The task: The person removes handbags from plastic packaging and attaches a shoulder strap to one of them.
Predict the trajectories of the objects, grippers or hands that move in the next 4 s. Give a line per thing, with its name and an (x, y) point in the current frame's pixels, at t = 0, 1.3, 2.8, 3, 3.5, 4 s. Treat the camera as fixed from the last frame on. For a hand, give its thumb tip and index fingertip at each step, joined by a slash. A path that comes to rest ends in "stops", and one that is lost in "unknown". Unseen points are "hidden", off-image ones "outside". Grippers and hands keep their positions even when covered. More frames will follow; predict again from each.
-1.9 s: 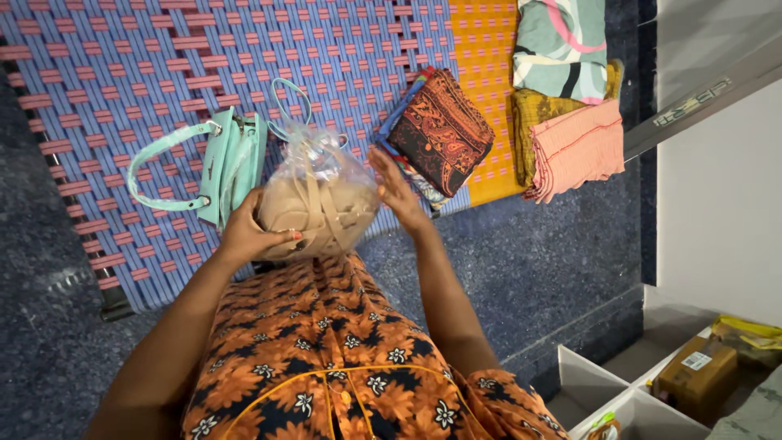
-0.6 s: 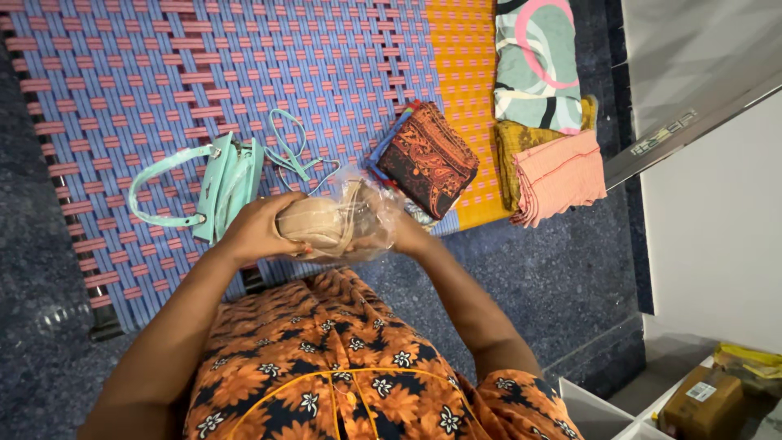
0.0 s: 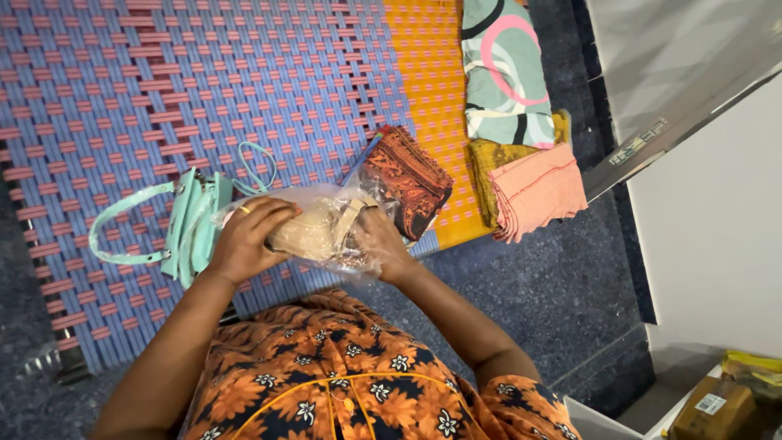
beige shoulder bag: (315, 230) (339, 199) (423, 162) (406, 165) (339, 133) (330, 238)
clear plastic bag: (315, 227) (365, 201) (202, 130) (226, 143) (200, 158) (200, 158)
left hand: (289, 256)/(295, 211) (261, 174)/(274, 159) (112, 167)/(118, 173) (185, 167)/(138, 159) (310, 184)/(311, 164) (301, 230)/(274, 188)
right hand: (342, 258)/(339, 217) (365, 215)/(374, 204) (476, 183)/(466, 170) (459, 188)/(450, 175) (342, 204)/(339, 187) (365, 158)/(352, 147)

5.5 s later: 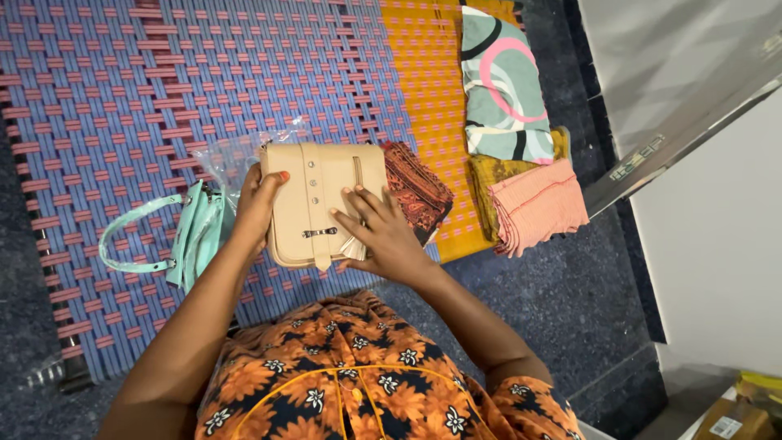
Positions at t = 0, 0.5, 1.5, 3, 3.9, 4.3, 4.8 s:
beige shoulder bag: (325, 202) (328, 189) (314, 181) (326, 185) (318, 160) (322, 171) (323, 169)
left hand: (281, 174)/(279, 163) (275, 165)/(282, 150) (271, 194)/(251, 173) (278, 180)/(281, 180) (248, 168)/(274, 170) (271, 177)/(267, 163) (276, 177)/(265, 159)
right hand: (344, 270)/(332, 211) (342, 240)/(336, 206) (460, 143)/(443, 145) (365, 130)/(351, 123) (473, 142)/(457, 119) (485, 157)/(471, 135) (477, 158)/(465, 147)

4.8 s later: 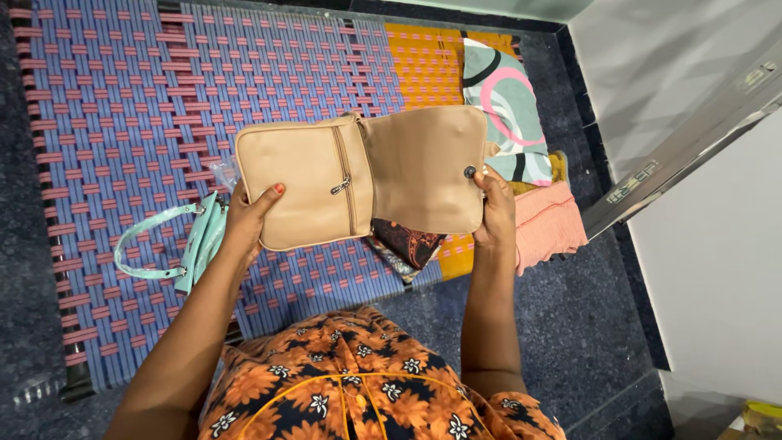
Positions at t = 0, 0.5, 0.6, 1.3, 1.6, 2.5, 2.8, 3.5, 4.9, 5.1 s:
beige shoulder bag: (328, 181) (333, 185) (340, 189) (326, 182) (317, 176) (313, 173) (285, 170) (126, 154) (270, 219) (286, 234)
left hand: (281, 187)/(271, 170) (292, 200)/(269, 172) (306, 212)/(282, 177) (334, 209)/(291, 168) (328, 210)/(284, 169) (290, 185)/(266, 152) (225, 168)/(231, 138) (57, 171)/(73, 163) (206, 206)/(242, 217) (227, 200)/(233, 198)
right hand: (476, 175)/(464, 165) (473, 176)/(460, 162) (464, 174)/(455, 167) (351, 211)/(351, 190) (343, 212)/(342, 191) (324, 214)/(319, 178) (421, 153)/(414, 144) (394, 226)/(391, 229) (452, 103)/outside (387, 118)/(396, 12)

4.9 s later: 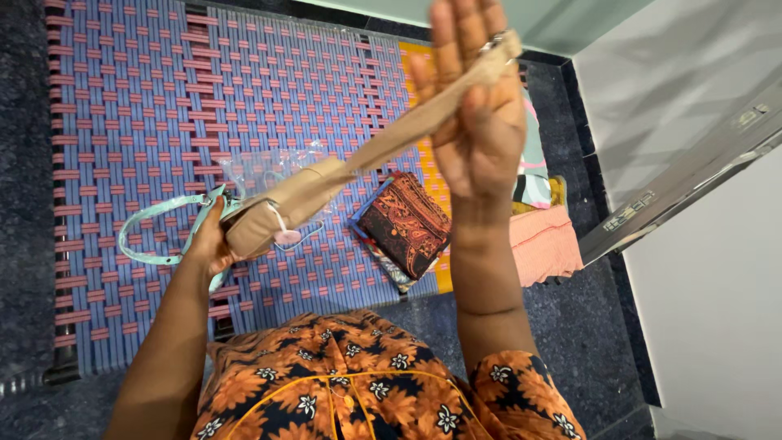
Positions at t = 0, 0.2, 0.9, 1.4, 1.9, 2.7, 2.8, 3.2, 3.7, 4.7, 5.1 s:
beige shoulder bag: (283, 208) (308, 206) (311, 223) (300, 240) (322, 242) (329, 232) (329, 233) (333, 237) (341, 237) (338, 248) (336, 238)
left hand: (218, 197)/(251, 212) (240, 193)/(245, 193) (348, 159)/(359, 135) (333, 161)/(336, 195) (353, 181)/(358, 156) (382, 182)/(383, 152) (381, 182)/(383, 151) (354, 196)/(356, 178) (381, 174)/(384, 172) (378, 170)/(384, 169) (376, 172)/(379, 175)
right hand: (472, 91)/outside (412, 100)/(424, 9) (381, 163)/(376, 150) (358, 176)/(341, 162) (384, 161)/(374, 171) (396, 160)/(392, 166) (397, 158)/(392, 165) (439, 138)/(427, 148) (428, 150)/(417, 161) (406, 172)/(395, 156) (403, 184)/(402, 156)

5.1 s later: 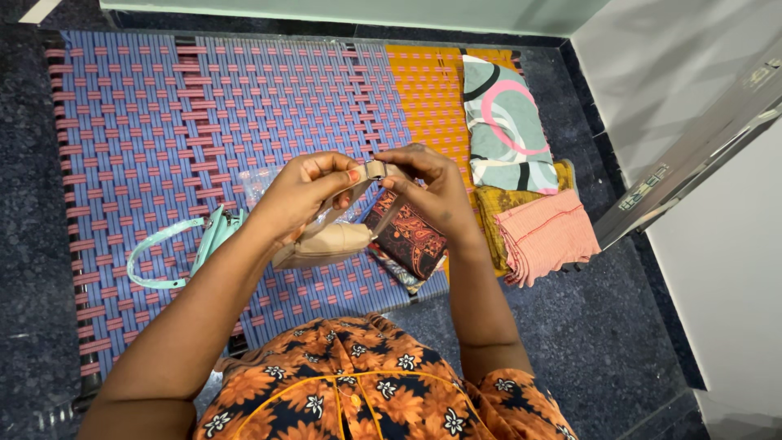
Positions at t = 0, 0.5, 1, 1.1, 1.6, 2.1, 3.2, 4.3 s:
beige shoulder bag: (324, 244) (318, 244) (333, 256) (330, 255) (319, 252) (322, 255) (331, 244) (339, 240)
left hand: (356, 174)/(361, 177) (367, 191)/(367, 170) (377, 204)/(375, 173) (379, 202)/(377, 171) (372, 209)/(375, 181) (367, 210)/(364, 187) (348, 211)/(347, 196) (339, 207)/(339, 193)
right hand: (383, 183)/(380, 156) (389, 175)/(391, 140) (387, 178)/(404, 144) (388, 178)/(406, 145) (397, 178)/(420, 147) (400, 174)/(426, 145) (432, 162)/(467, 138) (439, 165)/(444, 152)

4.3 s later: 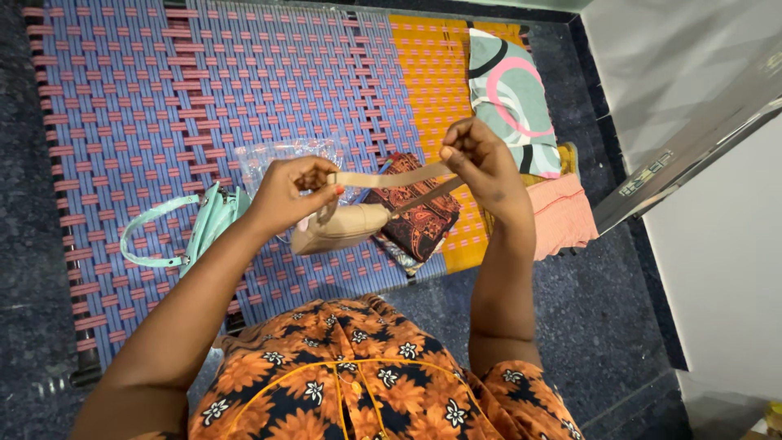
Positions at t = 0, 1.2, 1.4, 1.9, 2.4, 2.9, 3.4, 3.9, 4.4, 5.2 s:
beige shoulder bag: (340, 227) (344, 236) (329, 236) (305, 251) (316, 250) (306, 258) (296, 267) (327, 228) (339, 229) (354, 239)
left hand: (339, 193)/(340, 178) (358, 200)/(360, 174) (360, 193)/(366, 175) (362, 197)/(355, 160) (351, 193)/(352, 155) (352, 208)/(353, 160) (344, 211)/(338, 176) (309, 188)/(290, 166) (332, 215)/(327, 183) (339, 230)/(342, 220)
right hand: (445, 153)/(451, 140) (405, 145)/(432, 118) (417, 135)/(436, 118) (377, 215)/(363, 163) (360, 221)/(359, 186) (365, 235)/(360, 200) (387, 223)/(385, 194) (442, 178)/(440, 154) (427, 166)/(432, 133) (441, 169)/(413, 106)

